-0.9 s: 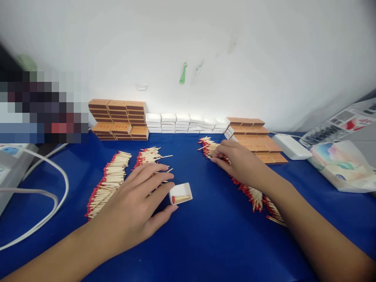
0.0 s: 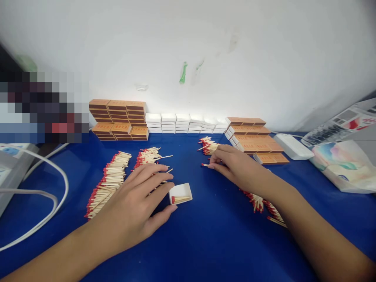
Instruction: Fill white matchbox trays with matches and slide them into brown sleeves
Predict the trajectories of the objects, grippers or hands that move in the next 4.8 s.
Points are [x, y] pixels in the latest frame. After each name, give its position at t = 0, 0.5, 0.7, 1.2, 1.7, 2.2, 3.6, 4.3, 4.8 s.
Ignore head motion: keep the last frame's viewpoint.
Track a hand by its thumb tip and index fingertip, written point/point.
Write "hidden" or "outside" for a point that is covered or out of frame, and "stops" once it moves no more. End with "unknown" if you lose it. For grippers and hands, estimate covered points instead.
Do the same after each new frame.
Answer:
red-tipped match: [207, 165] [181, 193] hidden hidden hidden hidden hidden hidden hidden
right hand: [209, 163]/[213, 168] [183, 191]/[186, 195] [191, 183]/[193, 186] [214, 156]/[213, 159] [215, 158]/[218, 164] [216, 160]/[219, 165] [212, 158]/[211, 161] [217, 157]/[216, 160] [221, 156]/[214, 160]

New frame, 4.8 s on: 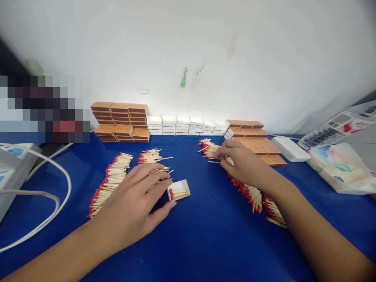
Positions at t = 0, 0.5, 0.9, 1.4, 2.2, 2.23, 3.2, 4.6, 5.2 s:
red-tipped match: [213, 162] [212, 162] [205, 166] [182, 191] hidden hidden hidden hidden hidden
red-tipped match: hidden hidden hidden hidden [210, 158] [210, 158] [185, 185] hidden hidden
red-tipped match: hidden hidden hidden hidden hidden hidden hidden [211, 157] [186, 181]
right hand: [221, 157]/[215, 161] [215, 160]/[214, 163] [206, 164]/[208, 169] [185, 187]/[187, 191] [215, 156]/[213, 160] [215, 156]/[214, 160] [189, 180]/[189, 185] [214, 155]/[214, 160] [191, 176]/[191, 181]

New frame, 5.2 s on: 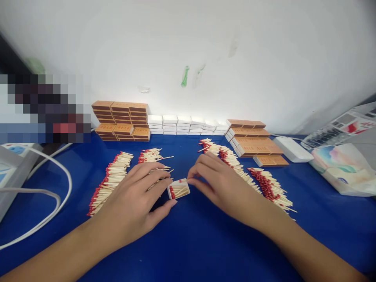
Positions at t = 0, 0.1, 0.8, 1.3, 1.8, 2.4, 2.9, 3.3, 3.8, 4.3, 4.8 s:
red-tipped match: [186, 181] [180, 187] hidden hidden hidden hidden hidden hidden hidden hidden hidden
red-tipped match: hidden hidden [211, 156] [210, 160] [210, 160] [211, 161] [179, 186] hidden hidden hidden hidden
right hand: [191, 176]/[191, 181] [185, 182]/[184, 189] [214, 154]/[215, 159] [213, 157]/[216, 162] [212, 159]/[213, 162] [212, 159]/[214, 163] [183, 184]/[183, 188] [204, 161]/[203, 163] [214, 156]/[212, 160] [211, 159]/[208, 161] [210, 161]/[203, 159]

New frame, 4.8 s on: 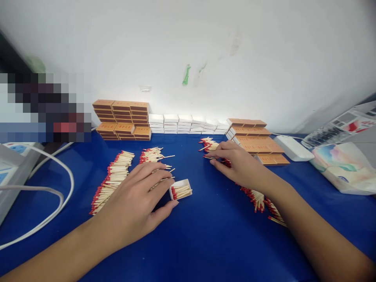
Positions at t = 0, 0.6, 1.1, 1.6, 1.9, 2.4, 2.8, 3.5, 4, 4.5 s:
red-tipped match: [210, 158] [208, 162] [182, 188] hidden hidden hidden hidden hidden hidden hidden
right hand: [212, 160]/[204, 158] [211, 159]/[212, 164] [187, 182]/[185, 189] [212, 155]/[212, 157] [213, 154]/[216, 158] [214, 154]/[211, 154] [212, 150]/[208, 149] [211, 150]/[212, 153] [214, 157]/[218, 160] [212, 159]/[216, 164]

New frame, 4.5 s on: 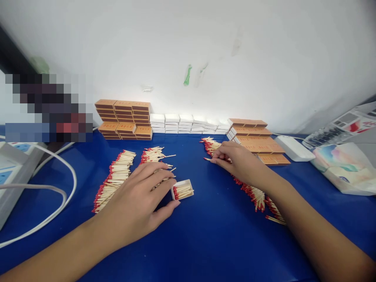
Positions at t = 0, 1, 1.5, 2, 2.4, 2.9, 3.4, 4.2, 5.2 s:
red-tipped match: [210, 160] [186, 182] [183, 185] hidden hidden hidden hidden hidden hidden
red-tipped match: hidden hidden hidden hidden hidden hidden [213, 157] [200, 174] [184, 187]
right hand: [212, 158]/[217, 164] [191, 178]/[192, 181] [192, 183]/[192, 186] [189, 185]/[187, 187] [186, 188]/[185, 191] [220, 155]/[220, 158] [215, 156]/[217, 160] [206, 170]/[204, 175] [190, 184]/[189, 188]

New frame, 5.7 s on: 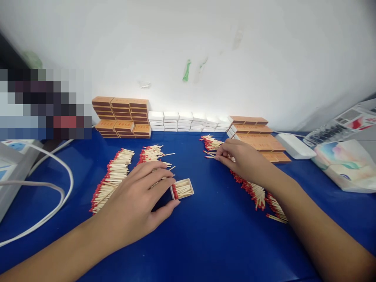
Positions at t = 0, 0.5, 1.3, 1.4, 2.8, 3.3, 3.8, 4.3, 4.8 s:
red-tipped match: [211, 157] [211, 160] [210, 158] [210, 158] [190, 180] [182, 189] hidden hidden hidden
right hand: [218, 155]/[220, 160] [215, 159]/[219, 164] [213, 156]/[219, 162] [213, 156]/[219, 162] [197, 176]/[196, 180] [191, 183]/[190, 188] [215, 155]/[216, 160] [209, 157]/[212, 161] [208, 158]/[210, 162]

